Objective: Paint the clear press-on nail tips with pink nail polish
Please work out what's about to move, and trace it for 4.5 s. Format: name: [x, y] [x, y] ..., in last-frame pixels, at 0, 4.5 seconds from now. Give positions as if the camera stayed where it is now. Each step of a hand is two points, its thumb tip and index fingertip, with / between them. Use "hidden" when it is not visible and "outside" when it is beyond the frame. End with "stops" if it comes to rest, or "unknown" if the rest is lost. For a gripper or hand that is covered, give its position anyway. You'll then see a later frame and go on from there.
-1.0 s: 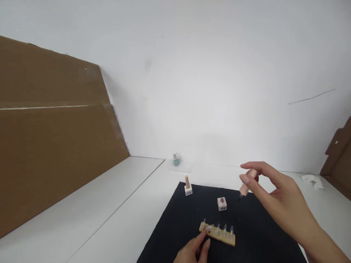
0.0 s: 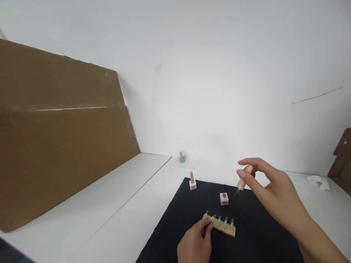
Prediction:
pink nail polish brush cap: [244, 178] [223, 190]
left hand: [206, 225]/[211, 222] [224, 246]/[231, 226]
right hand: [240, 169]/[237, 168] [244, 236]/[241, 234]

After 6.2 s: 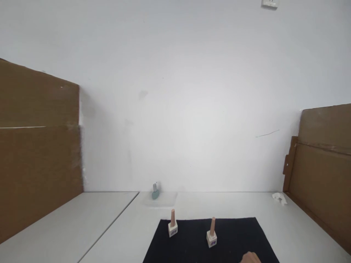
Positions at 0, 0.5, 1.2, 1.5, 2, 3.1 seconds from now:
pink nail polish brush cap: [213, 226] [213, 226] [212, 226] [211, 224] [217, 220] [215, 224]
clear nail tip on small stand: [222, 247] [207, 238] [200, 222] [204, 220] [208, 222] [193, 248]

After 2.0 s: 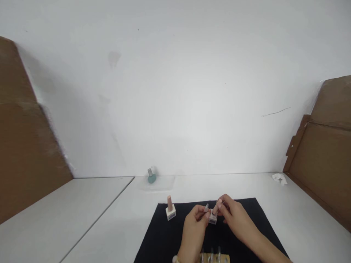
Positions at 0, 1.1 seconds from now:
clear nail tip on small stand: [207, 209] [191, 235]
left hand: [212, 212]/[209, 215] [197, 239]/[193, 241]

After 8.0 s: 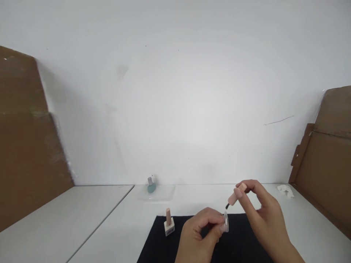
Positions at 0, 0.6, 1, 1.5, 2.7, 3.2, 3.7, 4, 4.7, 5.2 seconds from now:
pink nail polish brush cap: [236, 194] [239, 209] [242, 203] [241, 196] [254, 190] [241, 234] [238, 236] [242, 239] [247, 243] [246, 243]
clear nail tip on small stand: [225, 223] [225, 222] [228, 226] [230, 228] [228, 227] [223, 224] [225, 228] [225, 232] [227, 238] [226, 237]
left hand: [224, 224]/[226, 231] [230, 223]/[226, 229] [227, 227]/[230, 235] [225, 227]/[233, 237] [232, 228]/[230, 230] [224, 225]/[224, 229] [221, 225]/[227, 234] [219, 226]/[228, 236] [221, 231]/[231, 242] [222, 231]/[232, 241]
right hand: [237, 189]/[238, 201] [239, 197]/[240, 210] [240, 191]/[242, 206] [241, 190]/[242, 202] [252, 185]/[252, 194] [229, 212]/[222, 218] [226, 220]/[230, 223] [227, 218]/[229, 224] [228, 223]/[230, 229] [228, 222]/[230, 230]

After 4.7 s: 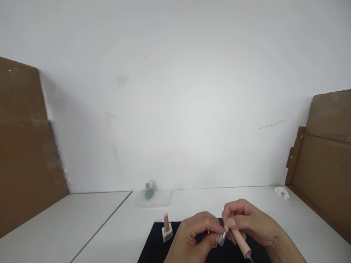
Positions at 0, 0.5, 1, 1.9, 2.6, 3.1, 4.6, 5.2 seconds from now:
pink nail polish brush cap: [241, 242] [240, 242] [239, 241] [237, 241] [233, 207] [234, 211] [234, 212] [235, 201]
clear nail tip on small stand: [222, 238] [221, 237] [221, 237] [216, 225] [214, 218] [218, 223] [223, 229] [223, 230]
left hand: [217, 232]/[226, 242] [218, 232]/[227, 241] [216, 231]/[225, 241] [215, 224]/[218, 232] [214, 218]/[214, 221] [216, 224]/[218, 230] [218, 230]/[224, 239] [219, 231]/[224, 238]
right hand: [224, 223]/[226, 230] [223, 222]/[226, 231] [223, 222]/[225, 230] [224, 231]/[230, 231] [234, 197]/[232, 196] [234, 198]/[231, 198] [232, 200]/[231, 198] [235, 195]/[234, 193]

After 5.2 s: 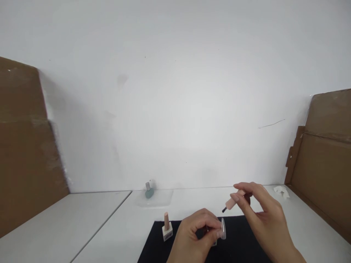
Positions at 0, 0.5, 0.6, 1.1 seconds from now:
pink nail polish brush cap: [234, 199] [238, 197] [239, 202] [236, 210]
clear nail tip on small stand: [223, 229] [223, 228] [222, 227] [220, 222]
left hand: [219, 229]/[224, 236] [218, 230]/[224, 236] [219, 228]/[224, 234] [218, 224]/[219, 228]
right hand: [235, 194]/[234, 192] [239, 193]/[239, 190] [238, 194]/[238, 193] [235, 200]/[235, 199]

